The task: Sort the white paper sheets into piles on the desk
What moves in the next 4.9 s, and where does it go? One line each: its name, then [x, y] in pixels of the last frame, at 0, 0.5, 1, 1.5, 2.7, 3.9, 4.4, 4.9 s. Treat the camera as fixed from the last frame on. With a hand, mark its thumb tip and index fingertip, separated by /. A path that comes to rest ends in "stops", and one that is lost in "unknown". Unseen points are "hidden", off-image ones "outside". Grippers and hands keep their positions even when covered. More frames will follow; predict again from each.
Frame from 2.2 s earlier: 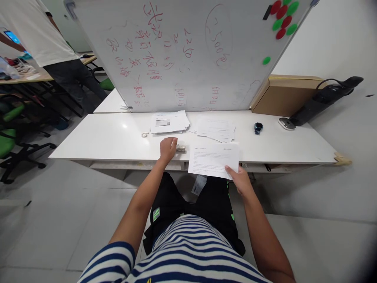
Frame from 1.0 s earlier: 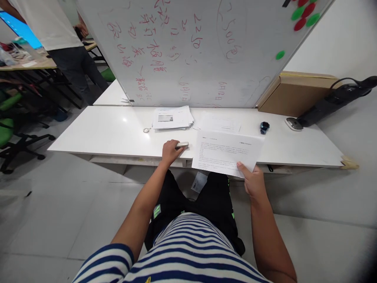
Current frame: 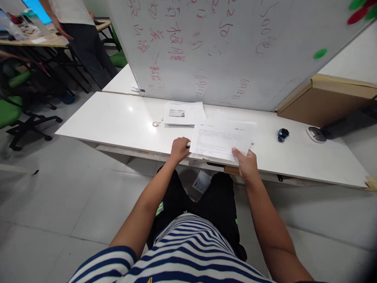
printed white paper sheets: [221, 141] [185, 112] stops
white paper sheets with printed heading: hidden hidden hidden [235, 133] [237, 140] [219, 172] [214, 173] [226, 173]
left hand: [193, 146]/[190, 144] [196, 148]/[190, 144] [195, 148]/[191, 144] [194, 145]/[189, 142] [207, 153]/[206, 146] [208, 167]/[205, 166] [203, 168]/[200, 166] [204, 164]/[203, 165]
right hand: [234, 148]/[235, 145] [195, 117]/[196, 115] [192, 116]/[199, 107] [219, 135]/[223, 125] [239, 155]/[237, 151] [237, 151]/[249, 148] [265, 143]/[263, 142] [252, 168]/[250, 168]

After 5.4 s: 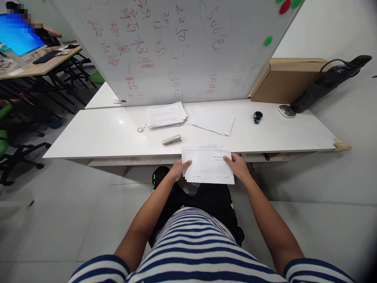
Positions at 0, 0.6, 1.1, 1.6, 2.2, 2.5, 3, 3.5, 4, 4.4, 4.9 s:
white paper sheets with printed heading: [208, 164] [207, 161] [204, 135] [207, 138] [207, 140] [207, 139] [202, 159] [204, 164] [210, 160] [200, 153] [199, 152]
left hand: [192, 161]/[192, 160] [192, 156]/[191, 155] [192, 140]/[190, 137] [193, 138]/[191, 135] [196, 138]/[194, 136] [196, 139]/[195, 136] [193, 155]/[192, 153] [195, 161]/[193, 159] [179, 139]/[180, 140] [174, 129]/[172, 128] [174, 131]/[173, 129]
right hand: [224, 157]/[224, 156] [223, 158]/[222, 155] [219, 140]/[219, 137] [223, 140]/[223, 134] [219, 139]/[219, 134] [219, 140]/[218, 135] [216, 163]/[212, 160] [215, 167]/[212, 166] [220, 163]/[219, 162] [210, 156]/[210, 155] [209, 155]/[208, 153]

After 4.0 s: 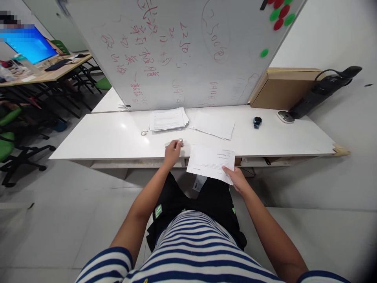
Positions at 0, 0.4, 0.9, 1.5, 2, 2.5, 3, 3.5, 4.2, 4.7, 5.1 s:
white paper sheets with printed heading: [211, 164] [201, 156] [200, 155] [199, 155] [199, 154] [200, 154] [198, 154] [199, 154] [209, 165] [210, 160] [206, 162]
left hand: [181, 142]/[182, 144] [176, 133]/[174, 131] [176, 135]/[175, 133] [178, 136]/[177, 134] [179, 136]/[177, 134] [177, 138]/[179, 135] [178, 136]/[176, 133] [160, 137]/[163, 137] [182, 164]/[182, 162] [191, 159]/[194, 161] [188, 160]/[191, 162]
right hand: [221, 166]/[220, 166] [212, 159]/[211, 158] [210, 158]/[209, 157] [209, 157]/[208, 156] [210, 157]/[208, 156] [209, 157]/[208, 157] [209, 157]/[207, 156] [209, 157]/[207, 156] [219, 164]/[218, 164] [224, 163]/[221, 160] [220, 165]/[216, 162]

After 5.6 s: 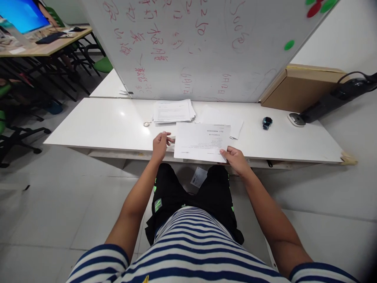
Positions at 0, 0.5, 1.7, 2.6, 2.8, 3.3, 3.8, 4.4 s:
white paper sheets with printed heading: [202, 142] [175, 109] stops
blank white paper sheets: [222, 124] [222, 124] [222, 124] [223, 127] [223, 127] [223, 127] [220, 124] [212, 154]
left hand: [166, 132]/[172, 136] [159, 128]/[162, 133] [158, 128]/[162, 133] [159, 128]/[163, 133] [159, 128]/[163, 133] [159, 128]/[162, 133] [157, 127]/[161, 132] [196, 154]/[200, 158]
right hand: [220, 149]/[217, 148] [190, 114]/[191, 116] [213, 129]/[216, 122] [221, 130]/[220, 131] [219, 130]/[218, 132] [218, 130]/[218, 131] [222, 128]/[221, 130] [213, 169]/[210, 167]

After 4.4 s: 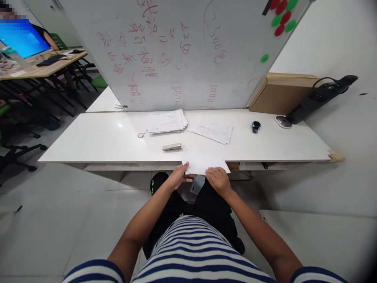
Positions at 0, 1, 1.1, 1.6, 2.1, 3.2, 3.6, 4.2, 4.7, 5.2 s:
blank white paper sheets: [205, 161] [205, 142] [202, 144] [206, 146] [206, 145] [204, 155] [204, 144] [205, 148] [205, 161] [196, 156]
left hand: [189, 162]/[194, 166] [195, 144]/[194, 141] [196, 146]/[196, 145] [197, 149]/[199, 147] [195, 149]/[196, 151] [191, 159]/[190, 156] [194, 146]/[193, 143] [195, 150]/[195, 150] [179, 138]/[180, 138] [182, 137]/[183, 139]
right hand: [207, 176]/[204, 174] [219, 147]/[219, 143] [213, 149]/[213, 145] [212, 152]/[210, 149] [212, 154]/[212, 152] [218, 162]/[218, 160] [211, 149]/[211, 146] [213, 154]/[213, 152] [214, 168]/[214, 168] [206, 165]/[207, 164]

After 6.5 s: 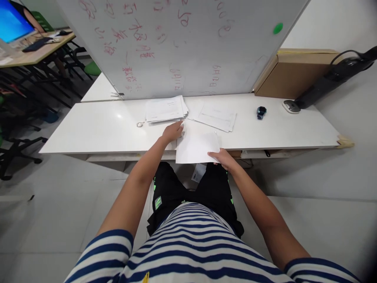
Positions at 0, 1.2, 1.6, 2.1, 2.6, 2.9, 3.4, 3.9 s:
blank white paper sheets: [198, 146] [223, 152] [215, 142] [172, 103] [162, 110] [164, 109] stops
left hand: [183, 126]/[183, 122] [178, 140]/[176, 131] [175, 139]/[175, 132] [175, 139]/[173, 134] stops
right hand: [208, 154]/[209, 153] [236, 158]/[235, 155] [226, 148]/[226, 146] [184, 110]/[185, 109] [176, 113]/[176, 111] [175, 112]/[180, 105] [201, 120]/[203, 112] [216, 126]/[214, 125]

